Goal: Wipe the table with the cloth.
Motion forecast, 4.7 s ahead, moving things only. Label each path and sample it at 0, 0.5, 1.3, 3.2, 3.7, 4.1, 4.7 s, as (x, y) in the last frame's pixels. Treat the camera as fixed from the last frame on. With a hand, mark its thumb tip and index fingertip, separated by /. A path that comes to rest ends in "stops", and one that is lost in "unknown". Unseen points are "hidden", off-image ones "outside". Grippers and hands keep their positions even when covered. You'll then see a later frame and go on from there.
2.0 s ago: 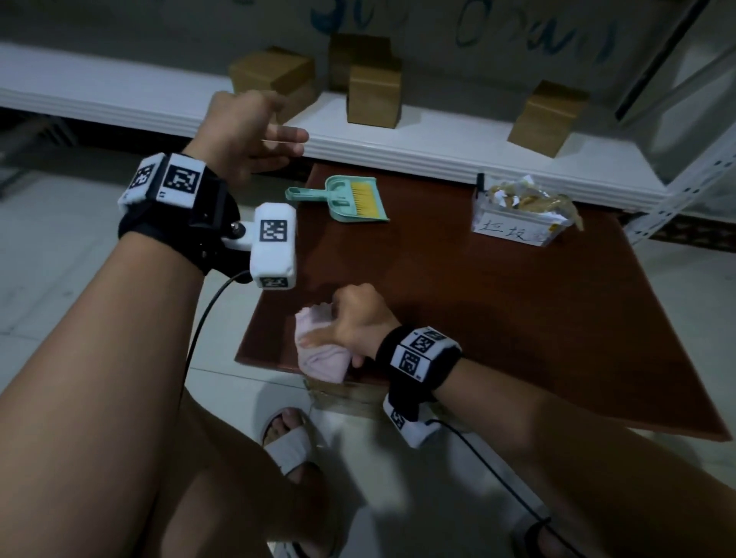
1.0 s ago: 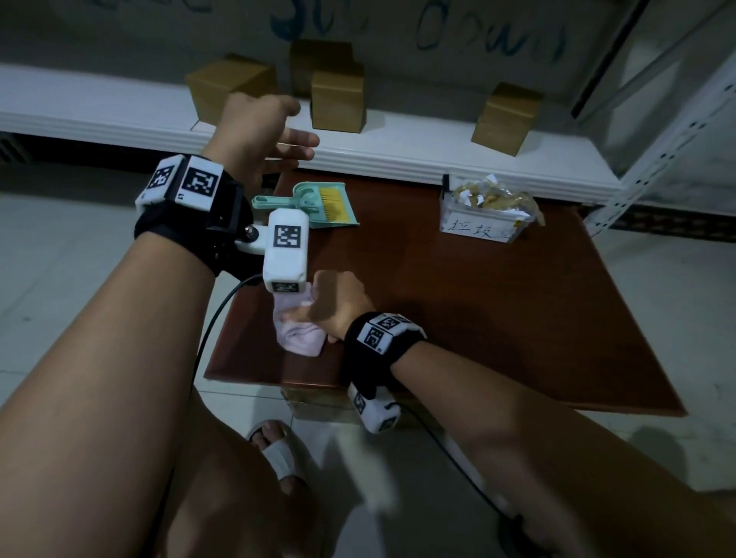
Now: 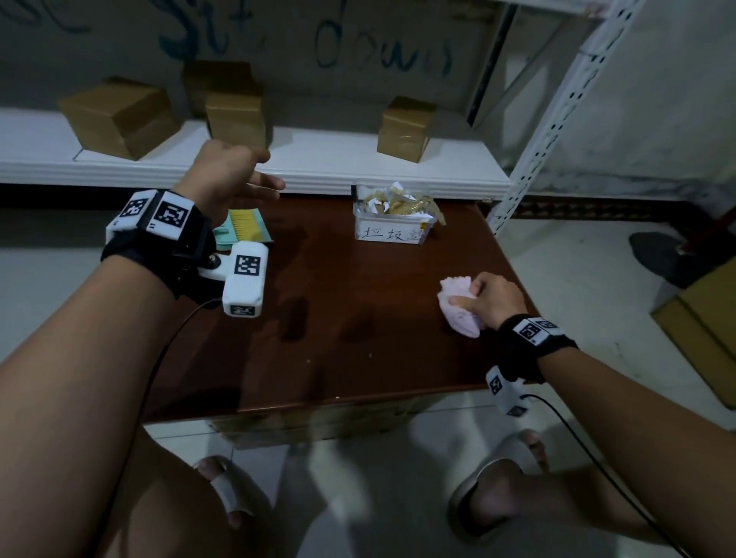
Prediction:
pink cloth: (459, 306) (508, 307) (443, 293) hidden (362, 268) (454, 271) (513, 281)
left hand: (265, 150)/(260, 156) (268, 152)/(266, 162) (242, 143)/(242, 152) (172, 130)/(165, 135) (213, 142)/(210, 149) (228, 147)/(225, 156) (223, 145)/(219, 153)
right hand: (449, 299)/(475, 299) (499, 298)/(525, 306) (429, 284)/(457, 288) (225, 266)/(239, 267) (352, 257)/(381, 259) (446, 263)/(474, 270) (512, 279)/(533, 289)

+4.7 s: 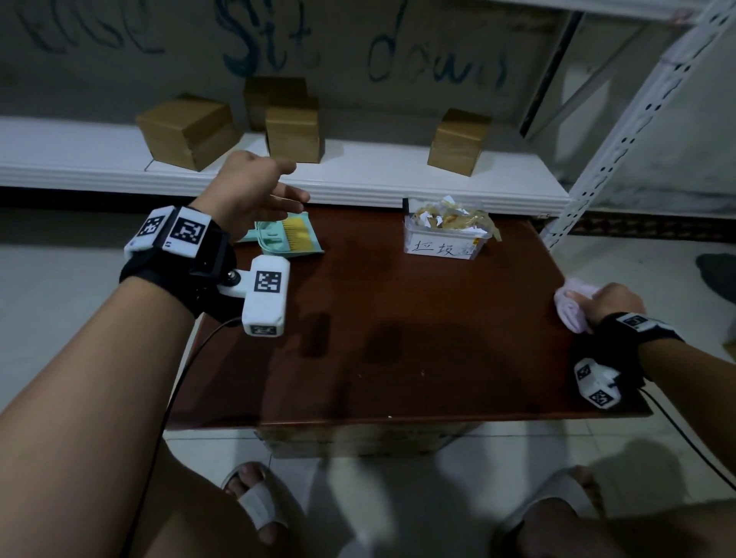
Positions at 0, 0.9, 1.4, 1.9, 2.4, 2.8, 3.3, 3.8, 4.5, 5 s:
pink cloth: (573, 304) (418, 278) (308, 278) (269, 275) (285, 275) (297, 275) (311, 276) (413, 271) (513, 281) (538, 279)
left hand: (290, 159)/(284, 167) (273, 150)/(265, 155) (215, 131)/(216, 140) (212, 130)/(212, 141) (217, 132)/(212, 140) (223, 137)/(223, 147) (251, 143)/(242, 152) (275, 151)/(266, 157) (307, 157)/(302, 164) (319, 158)/(314, 165)
right hand: (572, 302)/(595, 314) (409, 264)/(433, 268) (301, 265)/(326, 262) (262, 273)/(275, 266) (254, 265)/(255, 270) (252, 268)/(263, 264) (311, 265)/(331, 261) (408, 259)/(430, 265) (513, 270)/(532, 279) (540, 284)/(559, 286)

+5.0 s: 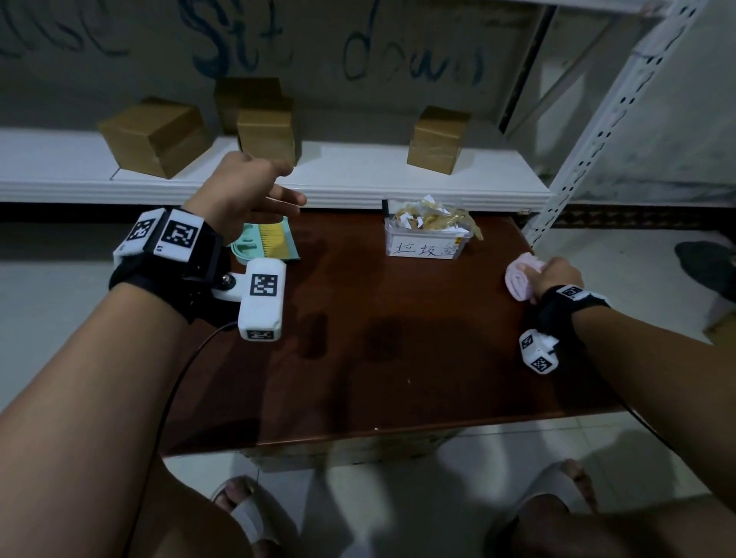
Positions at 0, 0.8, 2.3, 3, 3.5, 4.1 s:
pink cloth: (522, 276) (503, 243) (347, 287) (319, 236) (340, 247) (358, 293)
left hand: (289, 162)/(284, 170) (285, 166)/(278, 179) (267, 163)/(263, 177) (235, 163)/(231, 178) (255, 165)/(253, 179) (284, 180)/(280, 199)
right hand: (524, 281)/(543, 282) (510, 247)/(527, 238) (339, 274)/(364, 275) (316, 231)/(337, 219) (350, 244)/(355, 240) (366, 284)/(366, 269)

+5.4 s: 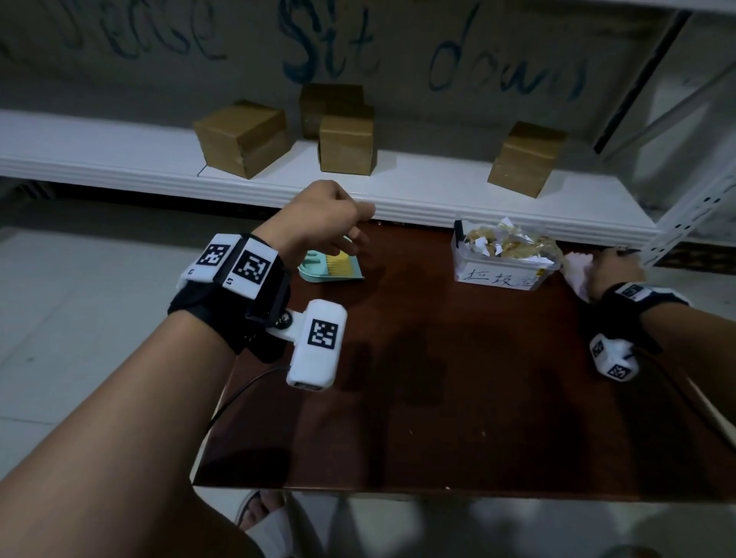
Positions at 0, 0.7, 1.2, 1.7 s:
left hand: (374, 200)/(363, 213) (389, 200)/(376, 208) (395, 200)/(384, 210) (399, 204)/(388, 213)
right hand: (583, 275)/(603, 267) (604, 275)/(613, 277) stops

